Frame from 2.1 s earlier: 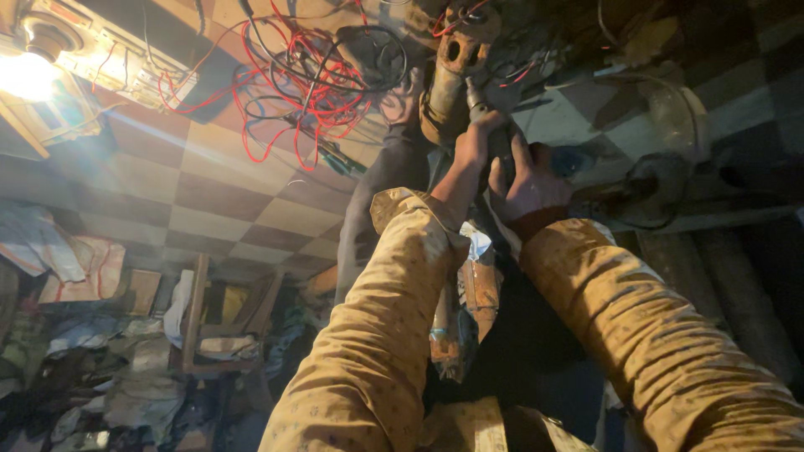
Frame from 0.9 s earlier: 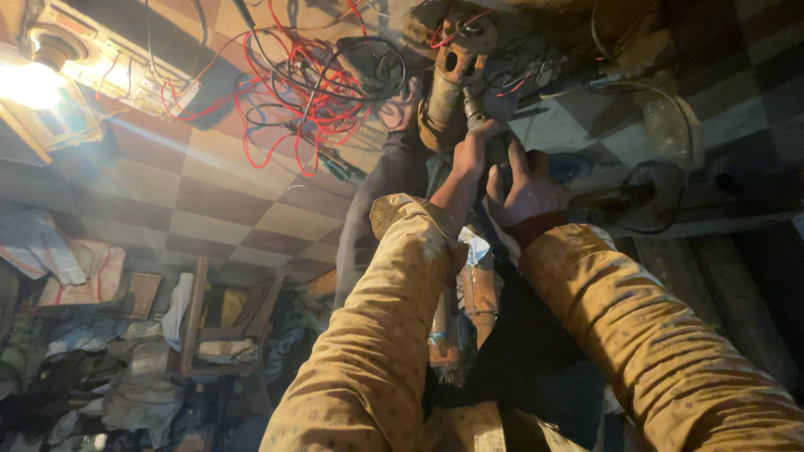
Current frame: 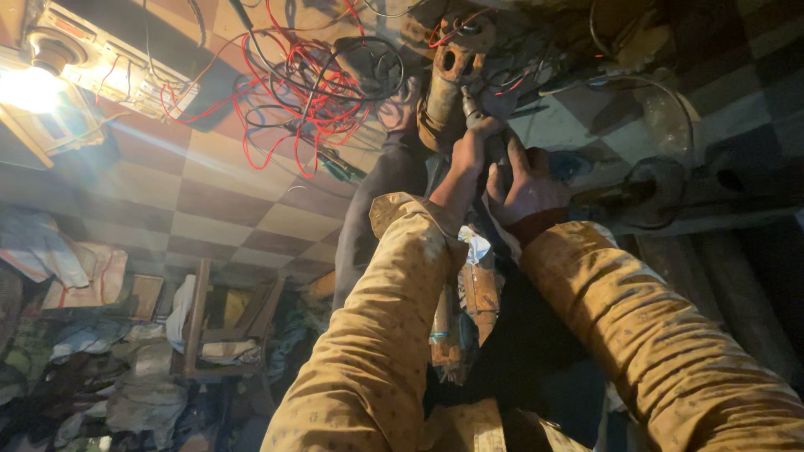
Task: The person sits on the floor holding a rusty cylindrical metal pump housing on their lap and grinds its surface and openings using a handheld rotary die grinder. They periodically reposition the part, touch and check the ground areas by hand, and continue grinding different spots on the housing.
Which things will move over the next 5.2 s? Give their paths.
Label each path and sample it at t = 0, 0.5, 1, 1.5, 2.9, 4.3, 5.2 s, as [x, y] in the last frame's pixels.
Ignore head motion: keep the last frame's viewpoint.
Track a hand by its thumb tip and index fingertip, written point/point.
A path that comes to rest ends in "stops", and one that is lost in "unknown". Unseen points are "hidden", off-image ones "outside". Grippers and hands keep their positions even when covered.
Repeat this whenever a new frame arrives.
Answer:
handheld electric drill / grinder: [494, 156] [496, 155] [496, 154] [496, 154] [465, 211] [459, 207] [459, 203]
left hand: [495, 118]/[500, 130] [496, 116]/[502, 128] [496, 117]/[503, 128] [495, 114]/[503, 124] [484, 202]/[470, 193] [475, 193]/[458, 187] [468, 195]/[449, 182]
right hand: [493, 172]/[513, 133] [491, 173]/[513, 133] [492, 175]/[513, 134] [490, 173]/[513, 136] [485, 97]/[490, 84] [471, 86]/[482, 85] [470, 199]/[455, 168]

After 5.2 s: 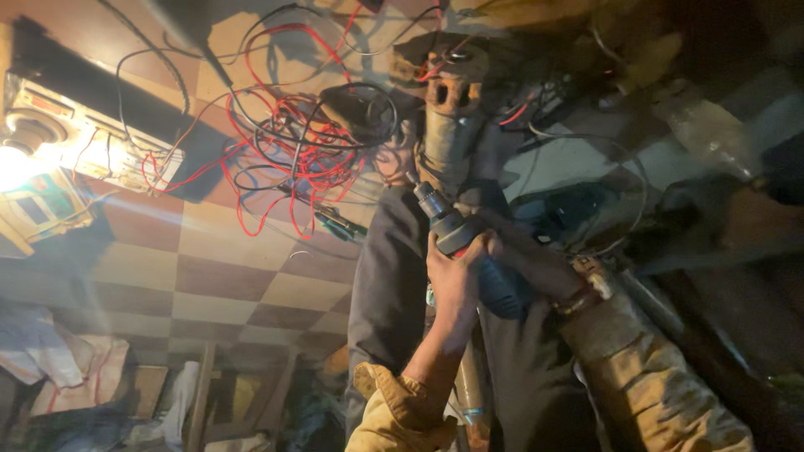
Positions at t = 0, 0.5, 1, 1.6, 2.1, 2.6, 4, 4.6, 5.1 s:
rusty cylindrical pump housing: [447, 138] [447, 138] [437, 135] [426, 132] [439, 120] [442, 117] [448, 112] stops
handheld electric drill / grinder: [475, 249] [517, 203] hidden hidden hidden hidden hidden hidden hidden
left hand: [485, 238]/[461, 227] [495, 245]/[467, 218] [451, 164]/[399, 148] [445, 146]/[396, 123] [453, 138]/[412, 112] [472, 131]/[419, 113] [473, 133]/[426, 104] stops
right hand: [488, 241]/[466, 209] [504, 228]/[527, 174] [557, 184]/[574, 147] [548, 175]/[562, 151] [550, 103]/[555, 103] [567, 96]/[574, 87] [499, 119]/[510, 109] [493, 111]/[507, 88] [492, 118]/[503, 99]

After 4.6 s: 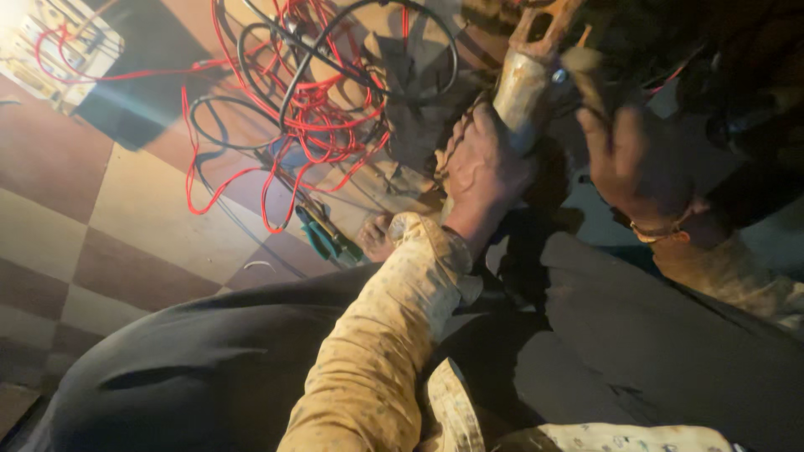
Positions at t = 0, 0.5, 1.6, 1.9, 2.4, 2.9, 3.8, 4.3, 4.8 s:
flat metal bar hammer tool: [598, 105] [588, 105] [587, 104] [620, 102] [657, 93] [647, 91] [648, 87] stops
left hand: [538, 145]/[484, 99] [536, 149]/[485, 97] [532, 149]/[486, 93] [534, 145]/[485, 91] [549, 155]/[485, 95] [539, 157]/[528, 87] [539, 155]/[541, 95] [537, 158]/[543, 94] [538, 153]/[551, 101]
right hand: [574, 114]/[605, 82] [571, 123]/[593, 98] [568, 111]/[602, 86] [582, 123]/[607, 108] [625, 113]/[627, 96] [605, 105]/[597, 90] [621, 93]/[612, 88] [618, 89]/[608, 85] [625, 85]/[610, 90]

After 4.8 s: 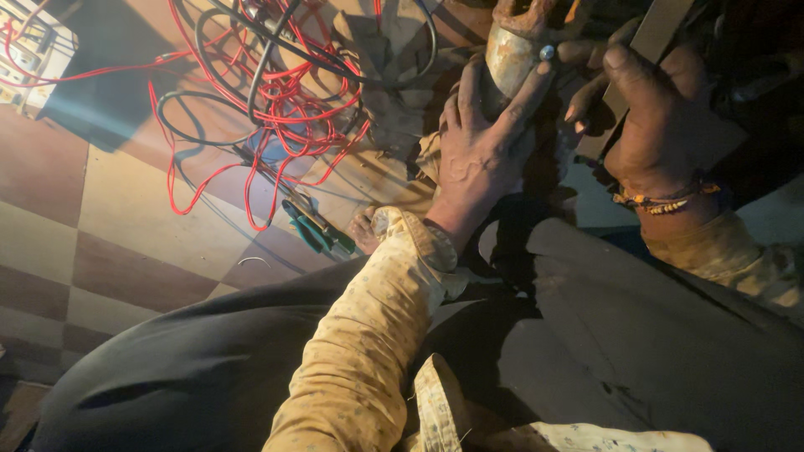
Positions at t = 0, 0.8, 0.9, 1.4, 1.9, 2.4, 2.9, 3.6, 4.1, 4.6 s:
rusty cylindrical pump housing: [515, 73] [522, 63] [520, 66] [519, 62] [520, 65] [517, 69] [510, 82] [491, 126] [477, 134] [486, 127]
flat metal bar hammer tool: [646, 53] [626, 45] [614, 47] [578, 72] [603, 73] [573, 72] [606, 56] outside outside outside
left hand: [531, 134]/[540, 77] [534, 126]/[548, 71] [534, 133]/[545, 71] [533, 135]/[543, 72] [527, 130]/[516, 65] [532, 134]/[475, 66] [531, 132]/[472, 68] [499, 111]/[505, 67] [482, 101]/[478, 90] [495, 93]/[495, 63]
right hand: [619, 56]/[604, 62] [607, 79]/[620, 49] [603, 86]/[622, 58] [579, 93]/[597, 69] [585, 99]/[603, 67] [583, 105]/[599, 81] [594, 80]/[606, 91] outside [622, 19]/outside outside

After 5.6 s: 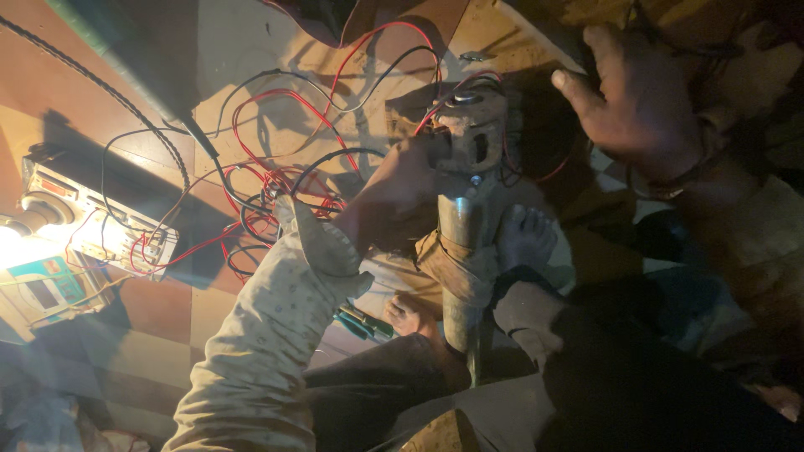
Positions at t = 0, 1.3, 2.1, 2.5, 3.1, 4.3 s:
flat metal bar hammer tool: [555, 45] [548, 61] [553, 70] [555, 72] [562, 75] [561, 86]
left hand: [460, 182]/[469, 170] [462, 176]/[458, 152] [456, 186]/[461, 165] [463, 197]/[467, 180] [466, 199]/[469, 193] [462, 182]/[469, 178]
right hand: [558, 76]/[582, 52] [553, 94]/[567, 74] [554, 107]/[569, 72] [564, 113]/[573, 73] [568, 114]/[577, 92] [564, 125]/[579, 103]

